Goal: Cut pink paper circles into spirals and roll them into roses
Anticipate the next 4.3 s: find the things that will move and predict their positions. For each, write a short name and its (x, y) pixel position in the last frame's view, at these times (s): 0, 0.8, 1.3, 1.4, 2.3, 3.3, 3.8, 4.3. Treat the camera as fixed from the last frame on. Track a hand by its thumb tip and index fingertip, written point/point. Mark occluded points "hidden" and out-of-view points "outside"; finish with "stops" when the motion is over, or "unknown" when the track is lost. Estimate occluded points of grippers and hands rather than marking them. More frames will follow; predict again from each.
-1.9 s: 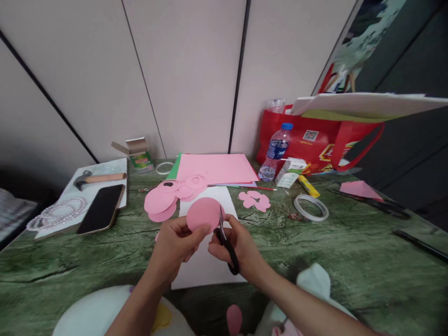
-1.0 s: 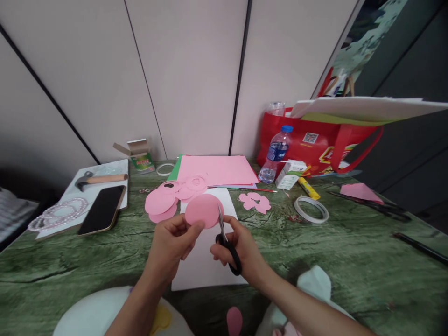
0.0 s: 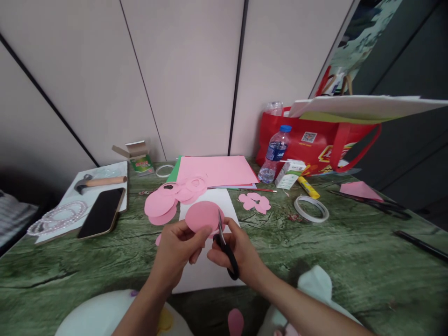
left hand: (212, 228)/(207, 240) (211, 227)/(206, 243) (210, 226)/(204, 241) (209, 226)/(204, 242) (206, 221)/(202, 234) (210, 229)/(206, 242) (209, 227)/(203, 242) (209, 224)/(206, 239)

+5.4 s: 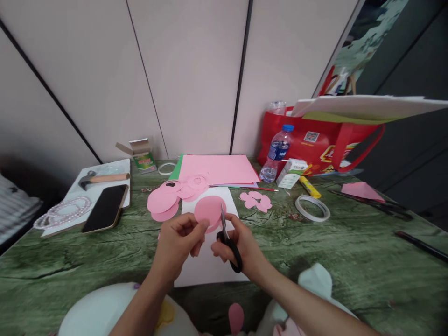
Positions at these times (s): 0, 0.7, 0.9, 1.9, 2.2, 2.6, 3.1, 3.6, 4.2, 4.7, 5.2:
black-handled scissors: (226, 238) (223, 242) (223, 243) (225, 239) (225, 240) stops
left hand: (210, 221)/(206, 232) (211, 221)/(208, 231) (214, 225)/(208, 239) (210, 221)/(204, 234) (207, 219)/(202, 230) (212, 221)/(210, 237) (212, 220)/(207, 243) (218, 227)/(215, 246) (216, 224)/(217, 235) (211, 222)/(213, 236) (214, 222)/(211, 241)
right hand: (208, 249)/(217, 222) (206, 251)/(213, 226) (206, 256)/(212, 227) (207, 250)/(216, 224) (206, 251)/(215, 224) (205, 253)/(213, 226) (204, 259)/(209, 229) (207, 261)/(214, 226) (206, 255)/(215, 226) (205, 254)/(213, 225) (205, 259)/(211, 231)

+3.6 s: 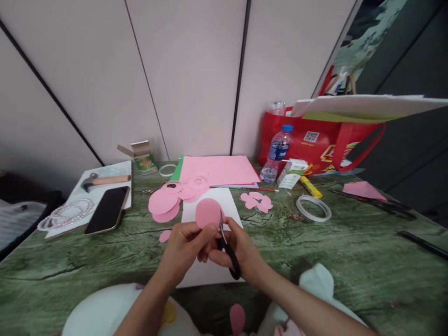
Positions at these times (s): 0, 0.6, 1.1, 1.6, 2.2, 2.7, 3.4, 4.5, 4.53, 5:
left hand: (218, 228)/(215, 247) (217, 225)/(218, 236) (212, 223)/(213, 237) (214, 223)/(211, 242) (216, 225)/(211, 246) (210, 220)/(205, 242) (212, 221)/(213, 236) (215, 224)/(213, 244) (214, 224)/(213, 243) (207, 220)/(209, 238)
right hand: (207, 261)/(214, 227) (207, 256)/(216, 227) (206, 255)/(214, 226) (206, 260)/(212, 232) (207, 259)/(215, 225) (207, 255)/(217, 225) (205, 257)/(213, 228) (209, 260)/(215, 236) stops

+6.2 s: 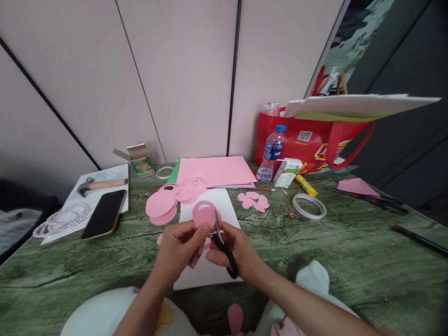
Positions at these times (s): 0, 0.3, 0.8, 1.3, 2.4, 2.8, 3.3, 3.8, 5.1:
black-handled scissors: (221, 243) (221, 243) (220, 243) (219, 246) (220, 244) (220, 246) (221, 241) (230, 225) (251, 214)
pink paper circle cut into a spiral: (205, 216) (207, 216) (205, 212) (203, 214) (207, 217) (206, 218) (208, 222) (220, 221) (224, 222)
left hand: (208, 226)/(207, 242) (205, 225)/(204, 242) (199, 218)/(199, 235) (204, 222)/(200, 245) (204, 222)/(205, 238) (201, 221)/(199, 238) (208, 223)/(205, 236) (214, 225)/(209, 241) (218, 235)/(220, 238)
right hand: (203, 262)/(210, 240) (203, 262)/(208, 238) (202, 258)/(207, 240) (202, 264)/(208, 246) (202, 262)/(209, 234) (201, 262)/(210, 234) (204, 251)/(210, 229) (214, 223)/(221, 206) (258, 216)/(251, 208)

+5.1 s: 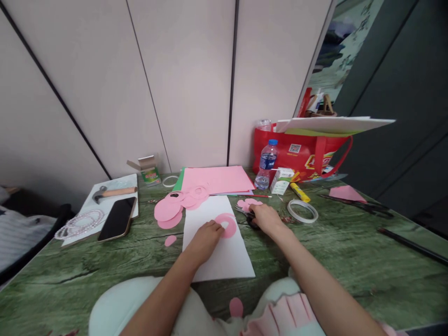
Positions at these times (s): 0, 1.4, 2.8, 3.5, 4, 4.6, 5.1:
black-handled scissors: (250, 217) hidden hidden (255, 200) stops
pink paper circle cut into a spiral: (225, 225) (190, 188) hidden (196, 184) stops
pile of pink paper spirals: (194, 196) (194, 196) (185, 197) (195, 189) stops
white paper sheet: (221, 245) (221, 245) (221, 245) (234, 250) (232, 245) (232, 245) (221, 244)
left hand: (220, 237)/(223, 240) (182, 210)/(182, 209) (176, 214)/(179, 203) (191, 217)/(193, 219) (194, 219)/(195, 223) (176, 257)/(180, 236) (197, 238)/(197, 227)
right hand: (257, 220)/(250, 213) (191, 179)/(192, 178) (193, 203)/(185, 191) (220, 237)/(213, 224) (219, 233)/(214, 222) (250, 257)/(252, 260) (251, 251)/(245, 237)

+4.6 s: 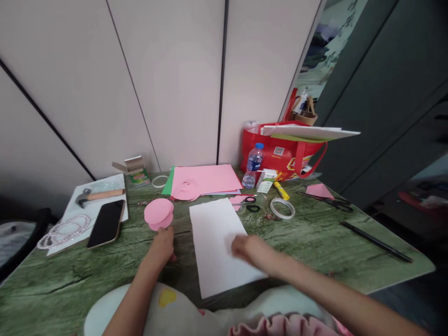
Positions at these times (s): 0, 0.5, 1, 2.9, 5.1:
white paper sheet: (221, 243) (211, 241) stops
thin tape roll: (282, 207) (282, 207) hidden hidden (223, 247)
left hand: (169, 258)/(172, 237) (188, 239)/(188, 228) (194, 263)/(201, 230) (188, 185)/(187, 181) (204, 234)/(208, 224)
right hand: (237, 253)/(237, 256) (237, 247)/(232, 235) unknown

